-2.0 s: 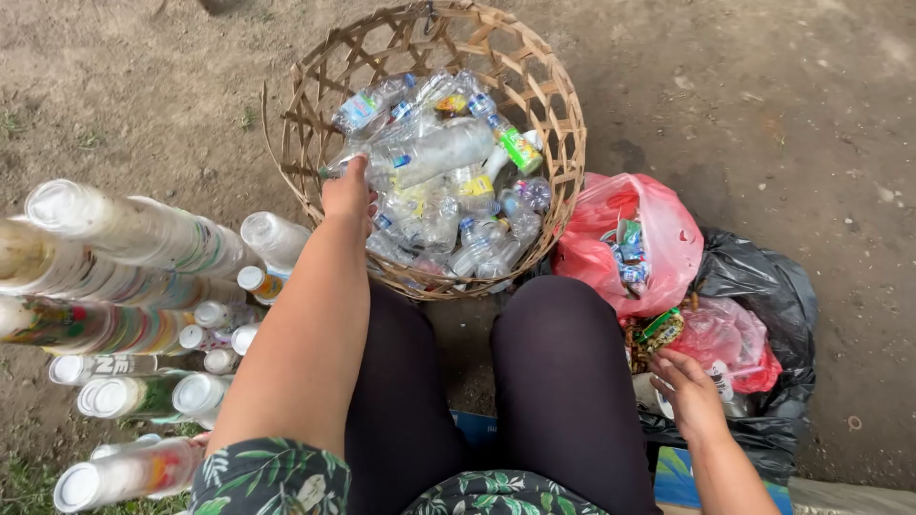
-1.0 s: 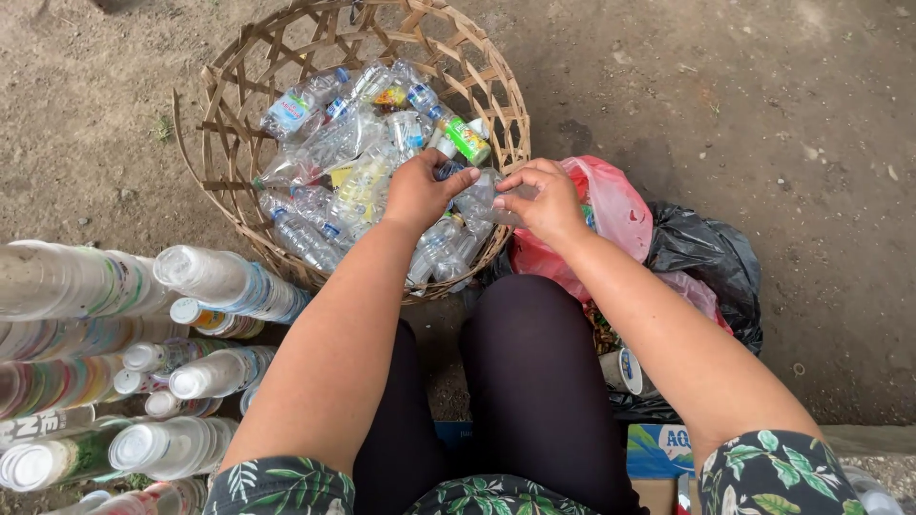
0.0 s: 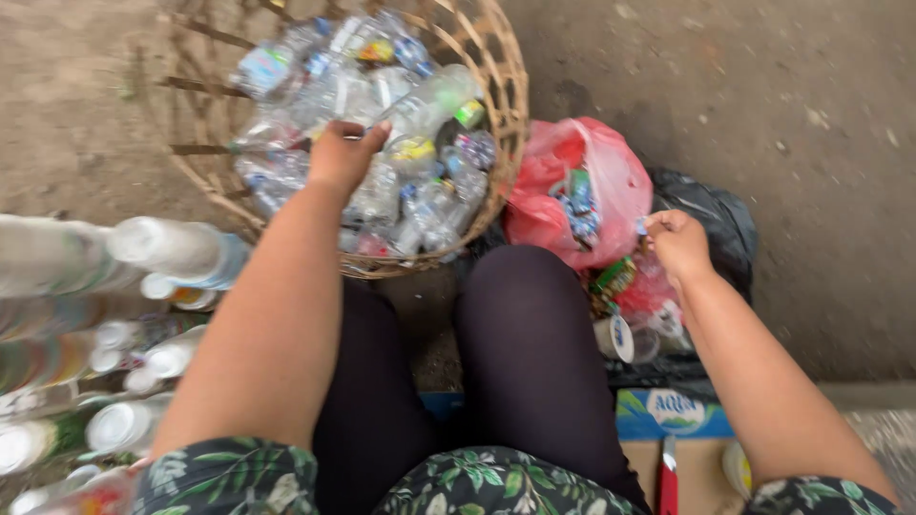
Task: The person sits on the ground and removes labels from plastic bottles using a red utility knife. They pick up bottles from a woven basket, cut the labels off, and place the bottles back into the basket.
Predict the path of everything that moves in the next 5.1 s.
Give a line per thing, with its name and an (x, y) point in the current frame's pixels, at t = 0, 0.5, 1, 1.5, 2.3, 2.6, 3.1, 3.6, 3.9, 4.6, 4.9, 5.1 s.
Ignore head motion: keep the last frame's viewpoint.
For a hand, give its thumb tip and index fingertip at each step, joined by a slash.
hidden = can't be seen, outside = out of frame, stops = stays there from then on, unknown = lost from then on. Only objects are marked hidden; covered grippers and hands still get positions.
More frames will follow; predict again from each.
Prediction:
clear plastic bottle: (426, 104) (433, 122) (433, 122) (433, 122) (433, 122) (433, 122) (433, 122) (433, 122) (433, 122) hidden hidden hidden
large crumpled bottle with blue cap: hidden hidden hidden hidden (325, 79) (369, 31) (322, 94) (316, 98) (323, 89) (410, 97) (431, 81) (408, 69)
red utility knife: (668, 481) (668, 481) hidden hidden hidden hidden (672, 483) (675, 462) (681, 345) (459, 109) (488, 93) (457, 88)
light blue bottle label: hidden hidden hidden hidden hidden (371, 0) hidden hidden hidden (363, 107) hidden hidden
small clear label scrap: (643, 226) (666, 266) hidden hidden hidden hidden hidden hidden hidden hidden hidden hidden
left hand: (387, 131)/(359, 137) (357, 144)/(329, 137) (290, 123)/(275, 111) (417, 147)/(408, 142) (387, 89)/(390, 57) (349, 34)/(346, 17) (327, 168)/(297, 96) (318, 190)/(318, 124) (331, 166)/(309, 115) (377, 134)/(330, 132) (403, 126)/(355, 84) (430, 141)/(377, 91)
right hand: (649, 226)/(646, 221) (665, 265)/(669, 260) (641, 298)/(644, 285) (609, 305)/(609, 293) (618, 307)/(619, 299) (625, 332)/(625, 325) (666, 478)/(686, 465) (655, 479)/(673, 474) (674, 348)/(674, 323) (428, 95)/(452, 102) (463, 95)/(474, 95) (423, 100)/(438, 84)

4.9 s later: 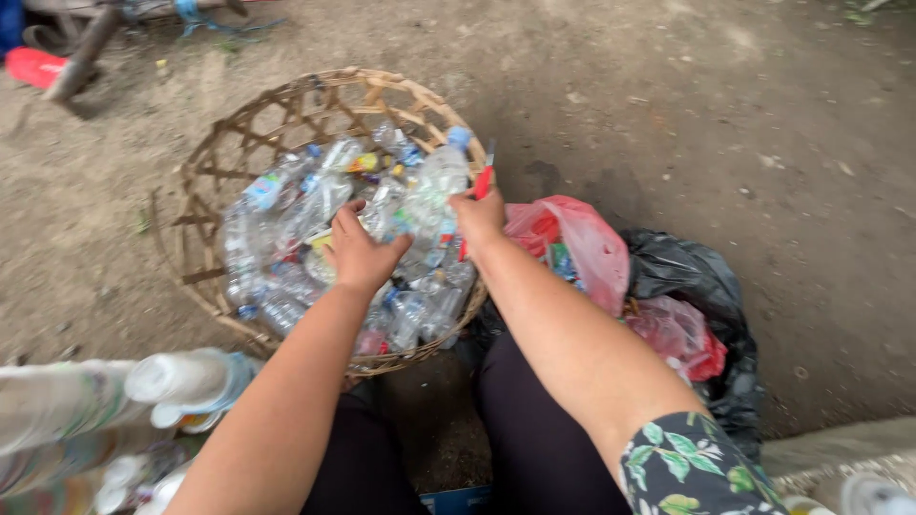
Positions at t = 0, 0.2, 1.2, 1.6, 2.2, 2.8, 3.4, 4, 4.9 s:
large crumpled bottle with blue cap: (428, 193) (406, 187) (330, 180) (329, 178) (279, 187) (354, 171) (378, 166) (300, 195) (287, 216)
red utility knife: (478, 197) (450, 199) (415, 245) (415, 241) (431, 226) (431, 229) (457, 214) (508, 199) (713, 304)
light blue bottle label: hidden hidden hidden hidden hidden (387, 137) (403, 131) (442, 202) (652, 321)
left hand: (408, 235)/(363, 206) (433, 245)/(382, 208) (350, 201)/(328, 194) (358, 200)/(334, 192) (307, 199)/(286, 199) (367, 185)/(341, 191) (379, 184)/(371, 198) (310, 227)/(293, 209) (301, 252)/(269, 232)
right hand: (457, 200)/(466, 198) (423, 210)/(434, 194) (412, 242)/(416, 254) (412, 238)/(415, 250) (424, 223)/(428, 232) (403, 183)/(409, 203) (435, 187)/(442, 193) (484, 193)/(491, 193) (699, 318)/(698, 317)

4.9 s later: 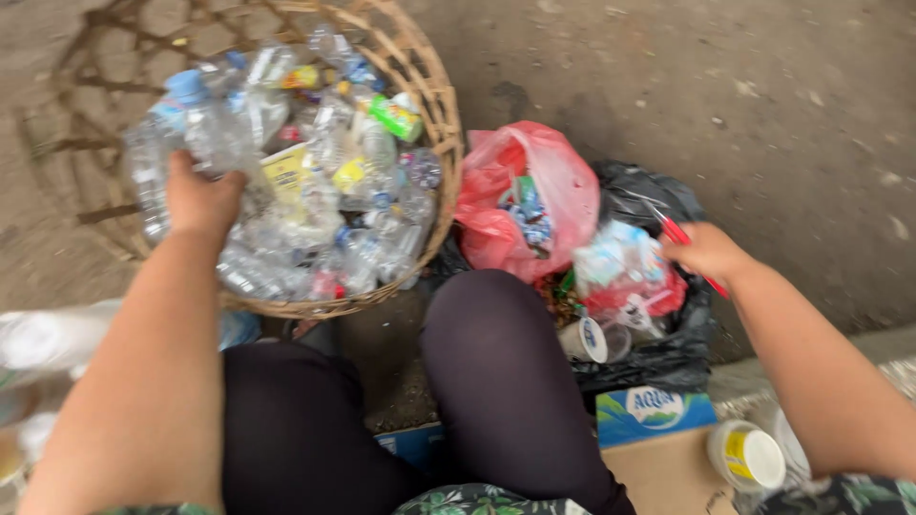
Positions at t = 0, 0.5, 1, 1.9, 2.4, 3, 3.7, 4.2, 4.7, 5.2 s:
large crumpled bottle with blue cap: (218, 137) (240, 166) (259, 195) hidden hidden hidden hidden hidden hidden hidden
red utility knife: (681, 240) (686, 245) (528, 131) (485, 156) (453, 135) (397, 147) (398, 154) (396, 160) (401, 157) (394, 152)
clear bottle with green label: (391, 116) (391, 116) (391, 116) (385, 117) (343, 139) (337, 202) (342, 230) (338, 218) (341, 231) (332, 218)
light blue bottle label: (620, 257) (601, 286) stops
yellow bottle cap: (342, 88) (342, 88) (342, 88) (352, 89) (346, 70) (375, 160) (375, 176) (382, 186) (378, 188) (374, 179)
left hand: (237, 180)/(195, 156) (250, 200)/(223, 177) (337, 185)/(322, 170) (409, 124)/(402, 144) (359, 216)/(317, 173) (330, 255)/(306, 210) (345, 280)/(331, 236) (329, 265)/(313, 212) (333, 283)/(324, 231) (324, 272)/(306, 214)
right hand: (666, 255)/(665, 254) (665, 257)/(675, 254) (501, 116)/(501, 112) (466, 144)/(462, 138) (423, 132)/(426, 129) (367, 144)/(382, 149) (362, 159)/(376, 161) (374, 169)/(391, 178) (373, 176)/(381, 169) (363, 169)/(383, 174)

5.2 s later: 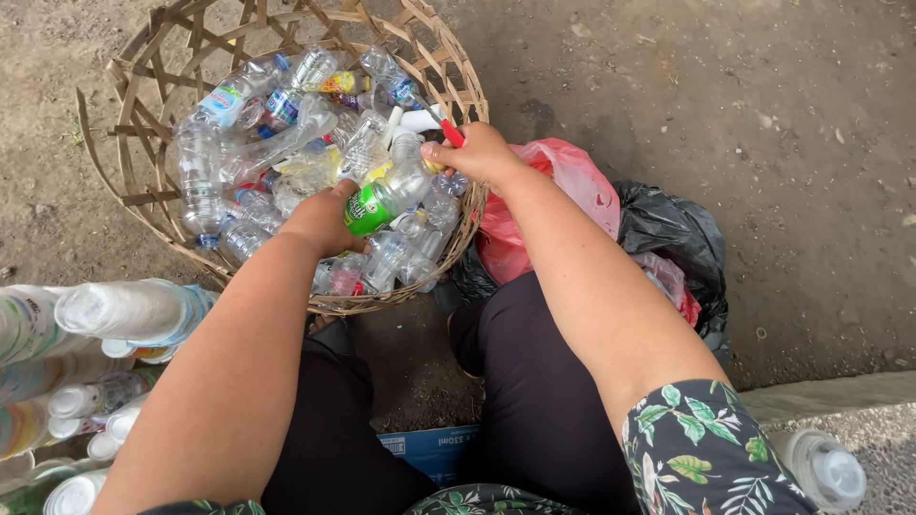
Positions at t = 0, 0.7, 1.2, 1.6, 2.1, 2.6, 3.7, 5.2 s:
red utility knife: (454, 136) (537, 110) (633, 328) (624, 354) (620, 370) (644, 373) (635, 288) (455, 199)
clear bottle with green label: (386, 196) (387, 200) (378, 191) (398, 192) (479, 130) (514, 132) (524, 97) (403, 84)
yellow bottle cap: (432, 160) (496, 121) hidden hidden hidden hidden hidden hidden
left hand: (367, 254)/(354, 194) (368, 249)/(365, 201) (367, 243)/(350, 188) (383, 245)/(364, 187) (477, 171)/(448, 140) (514, 101)/(521, 127) (534, 142)/(505, 112) (410, 138)/(390, 104)
right hand: (422, 149)/(440, 157) (497, 135)/(493, 107) (613, 346)/(613, 335) (601, 360)/(605, 354) (593, 371)/(586, 361) (614, 367)/(605, 361) (673, 259)/(624, 245) (451, 141)/(442, 108)

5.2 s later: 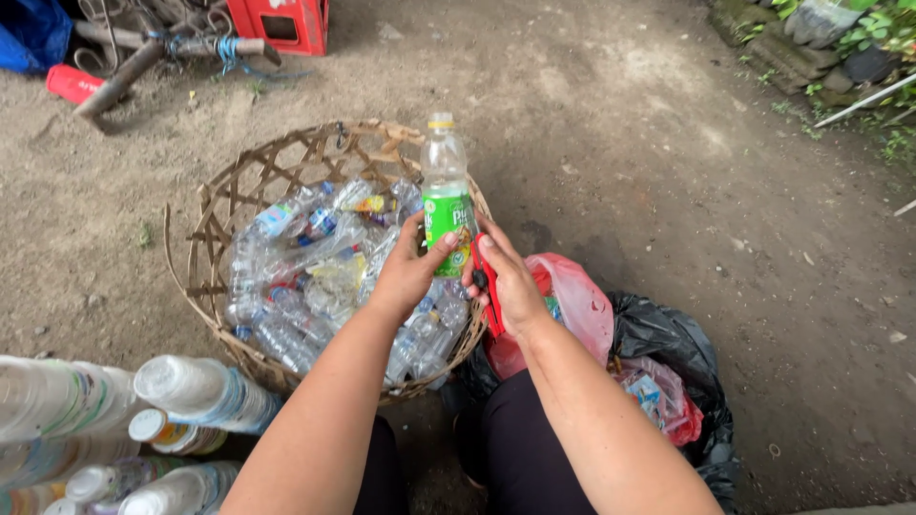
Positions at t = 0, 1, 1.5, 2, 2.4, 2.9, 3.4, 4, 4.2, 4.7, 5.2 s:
red utility knife: (487, 283) (487, 283) (479, 299) (475, 294) (472, 292) (470, 276) (477, 287) (491, 292) (488, 294) (481, 293) (465, 276)
clear bottle with green label: (447, 197) (442, 197) (408, 175) (409, 183) (413, 187) (412, 196) (412, 200) (450, 204) (439, 196) (389, 176) (406, 188)
left hand: (451, 235)/(433, 211) (449, 234)/(429, 206) (422, 212)/(396, 186) (412, 208)/(405, 195) (423, 212)/(412, 204) (441, 223)/(402, 218) (431, 221)/(401, 221) (460, 241)/(433, 211) (451, 234)/(420, 205) (403, 206)/(378, 192) (427, 217)/(400, 207)
right hand: (486, 237)/(477, 214) (484, 238)/(474, 212) (468, 261)/(458, 239) (464, 262)/(454, 236) (459, 265)/(456, 233) (461, 264)/(457, 233) (469, 258)/(462, 229) (489, 242)/(481, 216) (480, 249)/(470, 225) (476, 257)/(465, 234) (459, 264)/(456, 233)

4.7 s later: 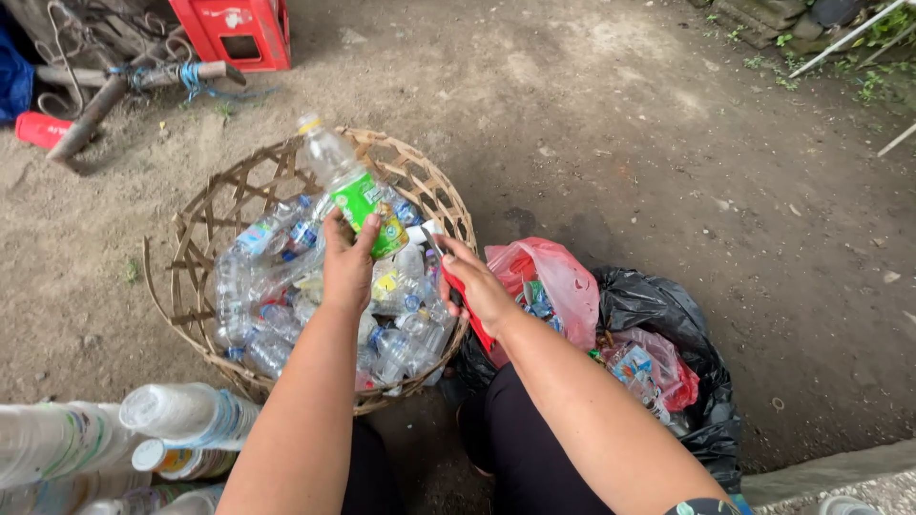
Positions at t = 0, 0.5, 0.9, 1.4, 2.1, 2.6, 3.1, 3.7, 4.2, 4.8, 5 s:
red utility knife: (458, 290) (439, 276) (450, 273) (456, 295) (446, 299) (464, 305) (456, 284) (480, 289) stops
clear bottle with green label: (352, 187) (371, 198) (379, 201) (380, 199) (385, 208) (376, 201) (374, 205) (388, 199) (402, 202) (394, 211) (384, 209)
left hand: (370, 216)/(345, 205) (395, 223)/(369, 216) (417, 227)/(371, 217) (418, 231)/(366, 216) (426, 234)/(367, 218) (416, 231)/(366, 218) (415, 229)/(367, 220) (416, 229)/(376, 214) (413, 237)/(393, 216) (427, 240)/(397, 222) (412, 247)/(386, 230)
right hand: (447, 256)/(435, 234) (432, 265)/(426, 235) (438, 259)/(433, 233) (442, 259)/(435, 235) (435, 266)/(428, 238) (446, 264)/(441, 237) (449, 265)/(435, 236) (464, 250)/(454, 214) (466, 252)/(448, 217) (458, 257)/(439, 230) (466, 249)/(451, 226)

